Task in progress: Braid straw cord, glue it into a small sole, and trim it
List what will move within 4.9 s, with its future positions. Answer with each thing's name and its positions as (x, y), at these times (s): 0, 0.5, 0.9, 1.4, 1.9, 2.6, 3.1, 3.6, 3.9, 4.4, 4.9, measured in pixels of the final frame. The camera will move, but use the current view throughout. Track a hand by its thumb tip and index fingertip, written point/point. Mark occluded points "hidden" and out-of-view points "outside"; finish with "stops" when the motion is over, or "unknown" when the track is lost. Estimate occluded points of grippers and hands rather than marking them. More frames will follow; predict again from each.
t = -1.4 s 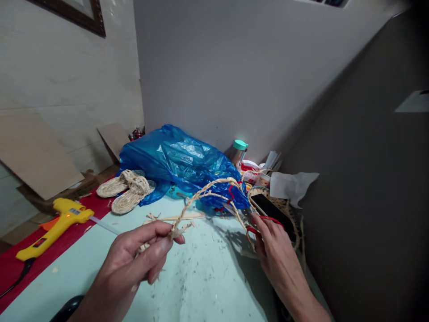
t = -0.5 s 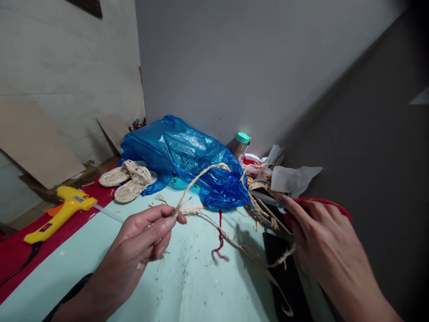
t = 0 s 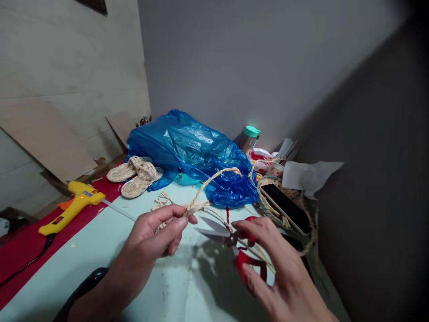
red-handled scissors: (239, 245) (230, 254) (232, 256) (234, 257) (234, 255) (256, 245) (271, 234) (276, 235) (272, 234) (233, 254) (234, 257)
braided straw cord: (194, 200) (204, 212) (202, 216) (202, 219) (204, 220) (228, 259) (230, 257) (232, 258) (212, 223) (207, 211) (205, 222)
left hand: (189, 214)/(193, 222) (195, 235)/(201, 242) (195, 237)/(201, 244) (195, 238)/(197, 254) (199, 237)/(198, 254) (225, 269)/(229, 292) (219, 262)/(223, 272) (217, 262)/(218, 279) (207, 233)/(208, 243) (199, 235)/(193, 260) (201, 238)/(197, 260)
right hand: (243, 258)/(237, 229) (232, 264)/(227, 235) (237, 266)/(230, 236) (241, 261)/(232, 233) (242, 262)/(233, 237) (231, 268)/(243, 241) (249, 242)/(256, 224) (249, 240)/(258, 224) (253, 239)/(261, 221) (236, 266)/(232, 238) (242, 264)/(235, 241)

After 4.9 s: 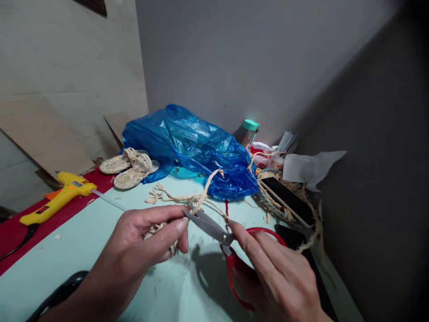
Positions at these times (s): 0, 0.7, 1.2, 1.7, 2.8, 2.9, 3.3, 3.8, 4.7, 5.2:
red-handled scissors: (232, 244) (236, 246) (255, 234) (268, 231) (239, 246) (237, 247) (261, 231) (266, 243) (271, 237) (291, 222)
braided straw cord: (200, 203) (202, 203) (206, 220) (224, 246) (205, 205) (202, 206) (206, 210) (222, 243) (226, 247) (230, 220)
left hand: (195, 219)/(190, 244) (195, 221)/(193, 246) (200, 231)/(204, 248) (217, 252)/(216, 267) (196, 230)/(192, 238) (194, 228)/(191, 237) (198, 225)/(192, 251) (210, 248)/(207, 261) (208, 251)/(217, 255) (180, 217)/(185, 199)
right hand: (241, 252)/(233, 225) (247, 245)/(236, 227) (227, 247)/(238, 222) (240, 231)/(250, 223) (249, 244)/(240, 228) (247, 246)/(238, 229) (236, 226)/(241, 222) (225, 255)/(240, 224) (240, 236)/(242, 223) (273, 214)/(273, 205)

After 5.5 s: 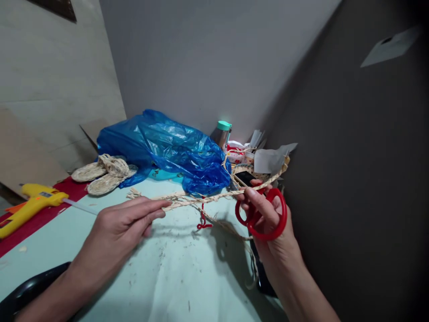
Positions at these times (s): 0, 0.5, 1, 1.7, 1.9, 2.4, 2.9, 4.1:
red-handled scissors: (260, 202) (277, 201) (275, 197) (248, 197) (236, 201) (260, 190) (190, 246) (200, 242)
braided straw cord: (204, 199) (215, 199) (209, 206) (185, 212) (175, 211) (144, 219) (151, 228) (159, 252)
flat pale husk piece: hidden hidden hidden hidden hidden (156, 170) (173, 188) (183, 204)
left hand: (164, 211)/(172, 208) (170, 213)/(170, 217) (168, 219)/(170, 228) (138, 208)/(140, 222) (105, 189)/(128, 203) (134, 192)/(133, 190) (153, 205)/(155, 202) (170, 221)/(168, 223)
right hand: (250, 189)/(254, 183) (264, 184)/(269, 179) (262, 182)/(268, 179) (231, 194)/(237, 195) (219, 202)/(228, 200) (240, 191)/(250, 185) (176, 281)/(187, 260) (197, 242)/(199, 250)

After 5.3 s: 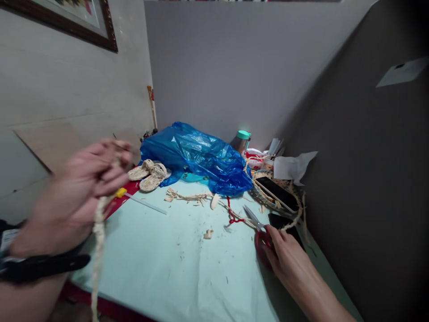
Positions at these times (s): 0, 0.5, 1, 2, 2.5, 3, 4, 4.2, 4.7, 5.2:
braided straw cord: hidden (125, 235) (131, 238) (160, 240) (177, 220) (174, 218) (58, 162) (87, 221) (125, 243) (147, 245)
flat pale husk piece: (214, 202) (214, 202) (214, 202) (214, 202) (164, 263) hidden hidden hidden hidden hidden
right hand: (267, 242)/(262, 233) (205, 223)/(208, 213) (174, 295)/(170, 256) (198, 226)/(195, 213) (177, 250)/(175, 228) outside/(112, 319) (169, 225)/(158, 217) (159, 216)/(158, 204) (190, 247)/(180, 242) unknown

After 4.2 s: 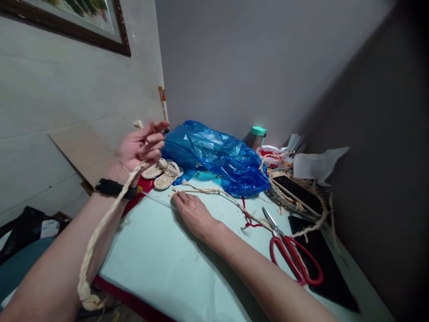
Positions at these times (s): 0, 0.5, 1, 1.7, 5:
braided straw cord: (107, 217) (142, 239) (162, 243) (198, 250) (226, 201)
left hand: (152, 123)/(163, 122) (183, 162)/(193, 167) (202, 183)/(209, 186) (240, 245)/(238, 258) (227, 208)/(228, 220)
right hand: (173, 214)/(171, 202) (204, 246)/(194, 241) unknown

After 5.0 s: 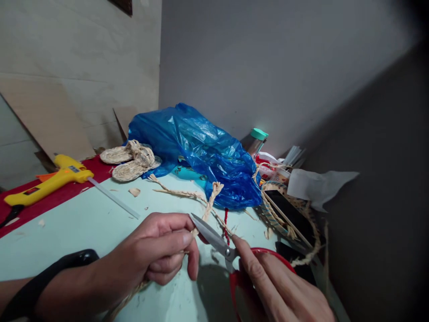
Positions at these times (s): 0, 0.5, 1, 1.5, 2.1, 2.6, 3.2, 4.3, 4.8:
red-handled scissors: hidden (268, 250) (261, 257) (270, 250) (239, 257) (241, 263) (260, 263) (258, 265) (249, 271)
braided straw cord: (202, 222) (214, 255) (224, 279) (217, 262) (196, 232) (198, 234) (201, 224) (214, 270) (212, 266)
left hand: (201, 235)/(198, 257) (211, 258)/(192, 296) (224, 293)/(211, 300) (214, 258)/(211, 279) (202, 235)/(212, 240) (203, 238)/(208, 251) (198, 230)/(202, 237) (211, 271)/(208, 283) (214, 264)/(206, 265)

